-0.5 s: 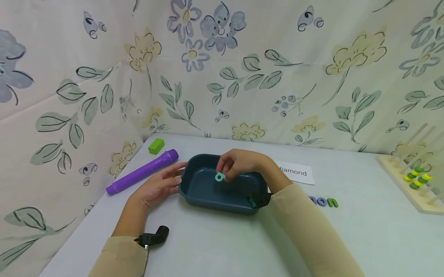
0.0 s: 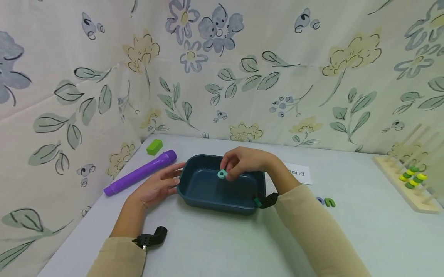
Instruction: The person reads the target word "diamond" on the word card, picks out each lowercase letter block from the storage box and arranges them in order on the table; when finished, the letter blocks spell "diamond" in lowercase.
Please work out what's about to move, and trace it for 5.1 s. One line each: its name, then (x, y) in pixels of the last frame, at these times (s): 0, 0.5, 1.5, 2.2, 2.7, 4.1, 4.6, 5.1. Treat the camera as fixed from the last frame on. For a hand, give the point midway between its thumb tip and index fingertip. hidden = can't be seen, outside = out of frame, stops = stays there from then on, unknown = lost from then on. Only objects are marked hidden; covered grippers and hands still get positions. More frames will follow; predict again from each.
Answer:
teal lowercase letter d block: (222, 175) (231, 172) (255, 169) (271, 174) (274, 183) (325, 175) (340, 174) (345, 174)
right hand: (224, 176) (233, 174) (257, 170) (274, 173) (276, 181) (329, 173) (345, 173) (350, 176)

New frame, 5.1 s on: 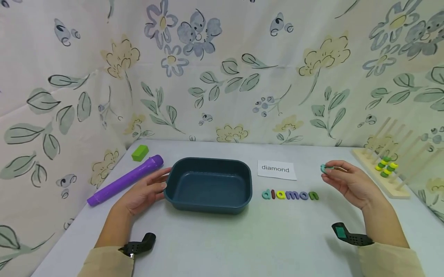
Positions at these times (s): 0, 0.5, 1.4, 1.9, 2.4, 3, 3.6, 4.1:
teal lowercase letter d block: (324, 168) (330, 168) (339, 167) (338, 180) (328, 191) (323, 194) stops
right hand: (328, 170) (330, 169) (337, 170) (336, 178) (328, 189) (323, 193) stops

